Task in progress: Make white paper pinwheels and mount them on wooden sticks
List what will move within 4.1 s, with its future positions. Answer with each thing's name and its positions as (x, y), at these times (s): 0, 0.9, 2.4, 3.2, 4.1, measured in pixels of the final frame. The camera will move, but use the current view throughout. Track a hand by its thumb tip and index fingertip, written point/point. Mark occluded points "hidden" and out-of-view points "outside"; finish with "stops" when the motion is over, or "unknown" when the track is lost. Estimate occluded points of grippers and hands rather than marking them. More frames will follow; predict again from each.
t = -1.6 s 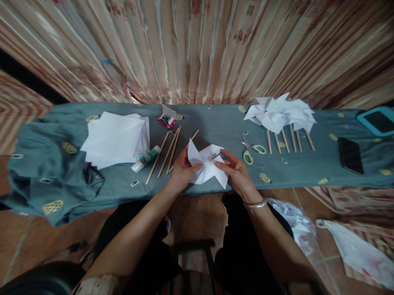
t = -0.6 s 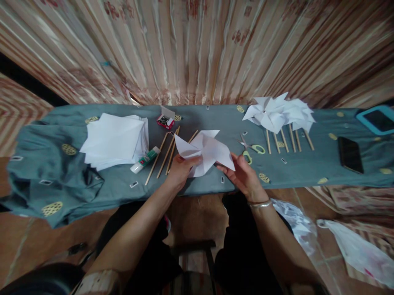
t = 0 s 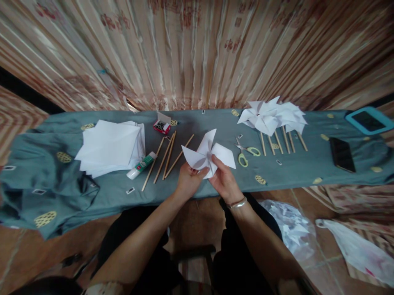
white paper pinwheel: (207, 156) (208, 158) (205, 157) (198, 161) (195, 162)
left hand: (212, 168)/(206, 159) (213, 173)/(205, 160) (207, 169)/(201, 159) (202, 168)/(196, 158) (203, 174)/(195, 159)
right hand: (211, 156)/(208, 152) (209, 159)/(209, 152) (206, 161)/(205, 160) (207, 186)/(206, 191) (158, 121)/(161, 124)

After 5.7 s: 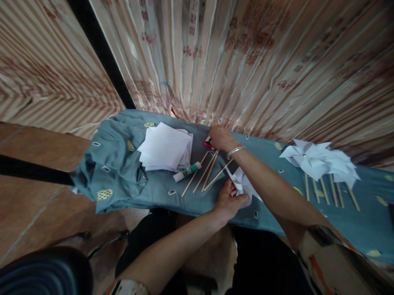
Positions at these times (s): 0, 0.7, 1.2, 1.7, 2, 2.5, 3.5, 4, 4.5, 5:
white paper pinwheel: (240, 184) (241, 183) (240, 183) (240, 183) (240, 183) (241, 183) (249, 180) (260, 183) stops
small metal thumbtack: hidden hidden hidden hidden hidden hidden (276, 188) (266, 189) stops
left hand: (249, 198)/(241, 180) (249, 197)/(243, 180) (249, 197)/(243, 180) (249, 197)/(243, 180) (249, 197)/(243, 180) (250, 197)/(243, 181) (255, 188)/(246, 176) (268, 190)/(258, 183) stops
right hand: (212, 138)/(211, 138) (213, 141)/(212, 139) (213, 140)/(212, 140) (213, 140)/(210, 140) (212, 142)/(210, 141) (212, 139)/(211, 141) (278, 189)/(276, 191) (272, 193)/(268, 193) stops

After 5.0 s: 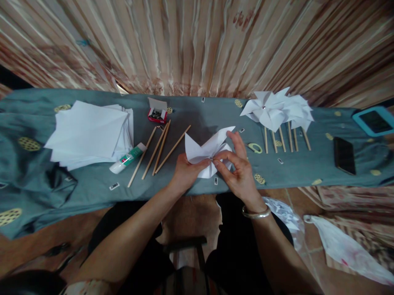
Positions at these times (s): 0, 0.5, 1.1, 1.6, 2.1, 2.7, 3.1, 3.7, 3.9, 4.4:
right hand: (217, 162)/(214, 162) (217, 162)/(215, 163) (215, 162)/(214, 163) (214, 162)/(214, 161) (214, 163)/(213, 164) (213, 163)/(212, 164) (213, 163)/(213, 165) (213, 162)/(217, 159) (213, 162)/(218, 157) (212, 162)/(218, 154)

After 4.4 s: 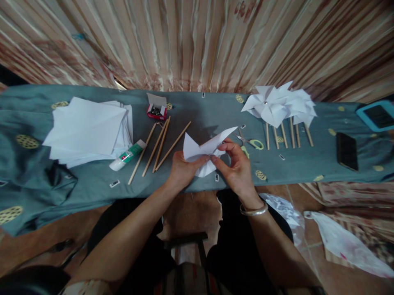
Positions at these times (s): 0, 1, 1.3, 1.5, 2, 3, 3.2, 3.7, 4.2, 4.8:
white paper pinwheel: (206, 152) (206, 153) (206, 153) (205, 153) (203, 154) (199, 154) stops
left hand: (210, 157)/(205, 154) (210, 157)/(204, 153) (209, 157)/(203, 153) (208, 157)/(202, 153) (206, 157)/(200, 152) (202, 155)/(196, 150) (202, 156)/(196, 150) (201, 155)/(196, 150) (200, 154)/(195, 151) (201, 156)/(197, 153)
right hand: (213, 159)/(219, 150) (212, 157)/(221, 136) (211, 158)/(222, 136) (211, 158)/(221, 137) (208, 156)/(219, 136) (204, 155)/(217, 134) (204, 155)/(216, 134) (203, 155)/(215, 135) (202, 156)/(214, 136) (202, 156)/(212, 138)

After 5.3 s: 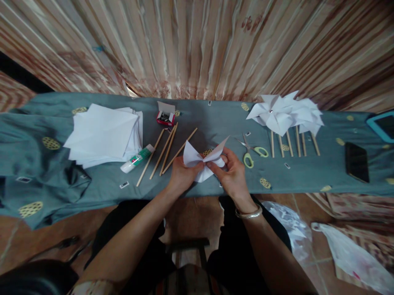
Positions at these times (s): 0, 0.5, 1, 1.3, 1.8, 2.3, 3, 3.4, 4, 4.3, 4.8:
right hand: (206, 163)/(214, 148) (207, 163)/(215, 150) (207, 164)/(214, 152) (206, 164)/(213, 154) (206, 164)/(212, 156) (207, 164)/(212, 156) (206, 164)/(211, 157) (207, 165)/(212, 153) (208, 165)/(209, 163) (208, 167)/(210, 168) (209, 167)/(213, 170)

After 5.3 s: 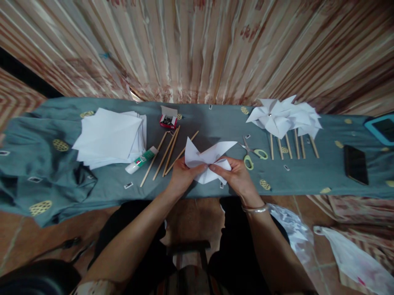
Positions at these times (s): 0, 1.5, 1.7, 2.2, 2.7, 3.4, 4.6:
white paper pinwheel: (207, 162) (226, 179) (227, 181) (229, 182) (229, 184) (227, 177) (215, 167)
wooden stick: (182, 153) (209, 165) (210, 170) (221, 172) (225, 174) hidden hidden
left hand: (208, 166)/(204, 161) (219, 159)/(217, 153) (222, 166)/(219, 161) (226, 172)/(225, 173) (225, 177)/(225, 173) (227, 175)/(222, 175) (215, 174)/(211, 172)
right hand: (209, 167)/(214, 170) (237, 181)/(229, 180) (237, 181)/(229, 176) (242, 183)/(236, 173) (249, 186)/(235, 175) (236, 177)/(233, 172) (217, 166)/(218, 167)

